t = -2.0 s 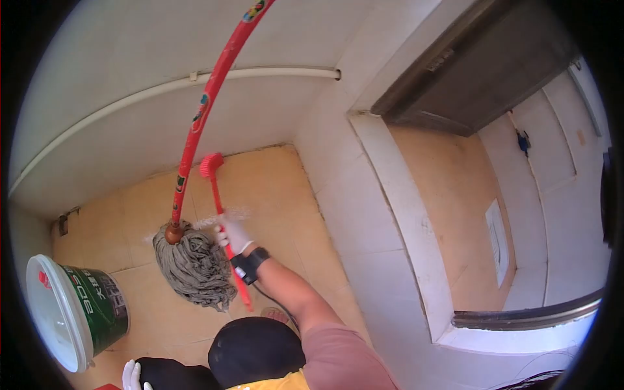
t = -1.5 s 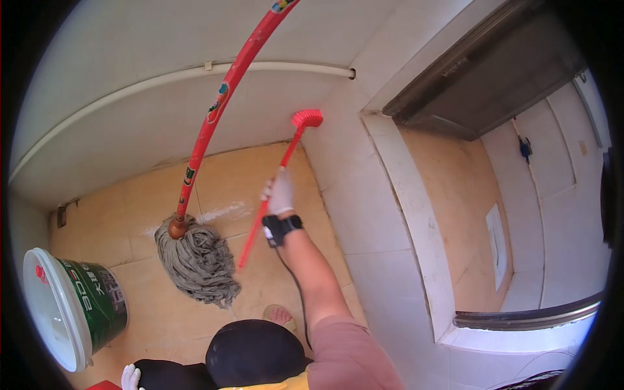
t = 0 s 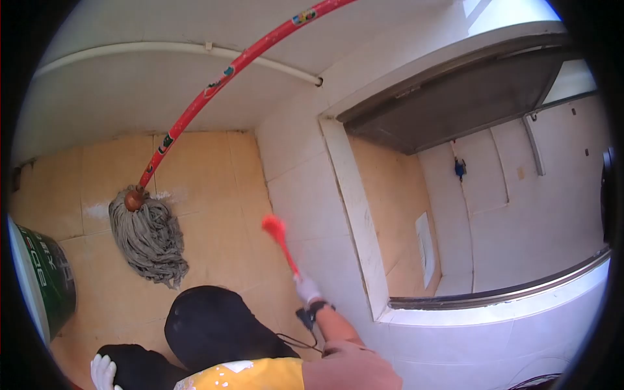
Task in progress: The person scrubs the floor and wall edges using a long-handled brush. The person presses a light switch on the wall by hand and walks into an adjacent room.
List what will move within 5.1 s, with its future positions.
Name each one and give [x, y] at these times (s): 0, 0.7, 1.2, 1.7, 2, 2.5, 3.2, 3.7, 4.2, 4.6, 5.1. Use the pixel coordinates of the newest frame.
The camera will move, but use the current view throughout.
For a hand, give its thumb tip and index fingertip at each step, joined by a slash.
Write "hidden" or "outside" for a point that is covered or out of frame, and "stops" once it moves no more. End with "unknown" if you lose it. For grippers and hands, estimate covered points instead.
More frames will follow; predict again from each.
red long-handled scrub brush: [294, 269] [316, 232] [216, 290] [62, 226] [79, 232] [76, 239] [74, 277] [77, 268] [125, 226] [120, 195] hidden
white bucket with green label: [41, 281] [41, 281] [41, 281] hidden hidden hidden hidden outside hidden hidden hidden
right hand: [296, 275]/[301, 263] [314, 245]/[314, 250] [224, 304]/[236, 300] [66, 244]/[63, 202] [83, 246]/[80, 210] [74, 250]/[76, 213] [70, 287]/[67, 262] [76, 278]/[73, 259] [125, 234]/[120, 211] [119, 207]/[124, 183] unknown

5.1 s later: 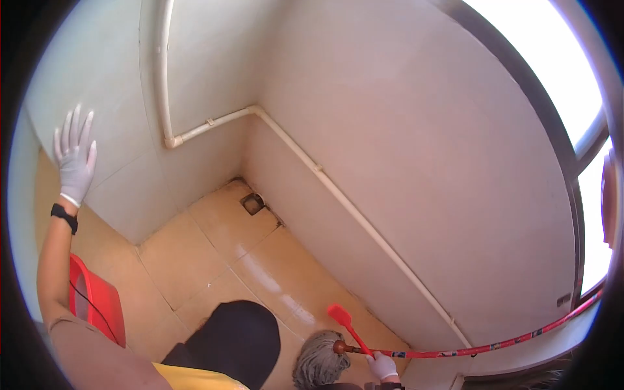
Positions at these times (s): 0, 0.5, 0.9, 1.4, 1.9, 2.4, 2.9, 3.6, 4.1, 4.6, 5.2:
red long-handled scrub brush: [370, 355] [295, 238] [242, 190] [234, 207] [222, 220] [209, 235] [202, 240] [247, 178] [256, 169] [246, 203] [272, 196]
left hand: [89, 142]/[90, 111] [121, 117]/[124, 96] [100, 131]/[107, 112] [82, 119]/[73, 111] [86, 117]/[76, 106] [99, 121]/[91, 106] [99, 119]/[92, 104] [119, 110]/[116, 93] [140, 105]/[139, 86] [132, 107]/[131, 88] [137, 104]/[137, 86]
right hand: [368, 356]/[374, 357] [291, 236]/[301, 242] [240, 181]/[237, 180] [233, 188]/[231, 191] [220, 199]/[220, 199] [208, 216]/[213, 210] [201, 218]/[202, 216] [245, 182]/[255, 172] [253, 174]/[263, 164] [247, 190]/[254, 184] [279, 164]/[277, 156]

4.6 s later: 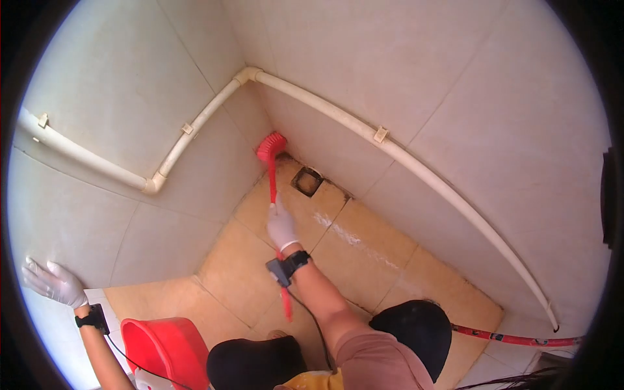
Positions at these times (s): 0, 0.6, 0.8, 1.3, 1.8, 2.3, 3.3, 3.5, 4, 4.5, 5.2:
red long-handled scrub brush: [277, 224] [300, 229] [272, 227] [284, 233] [292, 256] [293, 262] [290, 256] [284, 239] [290, 218] [265, 237] [260, 258]
right hand: [271, 206]/[280, 191] [297, 165]/[288, 154] [285, 182]/[273, 176] [303, 186]/[297, 181] [314, 192]/[303, 173] [327, 205]/[318, 186] [317, 188]/[305, 180] [281, 201]/[283, 194] [281, 201]/[291, 186] [262, 212]/[272, 200] [251, 229]/[252, 223]

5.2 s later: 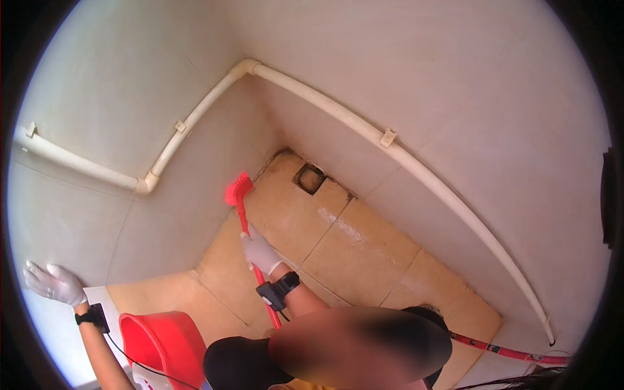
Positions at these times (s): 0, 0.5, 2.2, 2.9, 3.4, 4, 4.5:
red long-handled scrub brush: [253, 259] [222, 293] [164, 323] [128, 363] [148, 356] [185, 345] [194, 307]
left hand: [47, 262]/[29, 257] [45, 260]/[28, 256] [167, 293]/[167, 294] [116, 321]/[118, 323] [135, 315]/[136, 316] [169, 305]/[174, 304] [189, 286]/[192, 286]
right hand: [245, 229]/[247, 222] [213, 240]/[212, 237] [121, 358]/[118, 348] outside/[120, 388] [130, 379]/[127, 378] [158, 376]/[159, 359] [191, 342]/[200, 333]

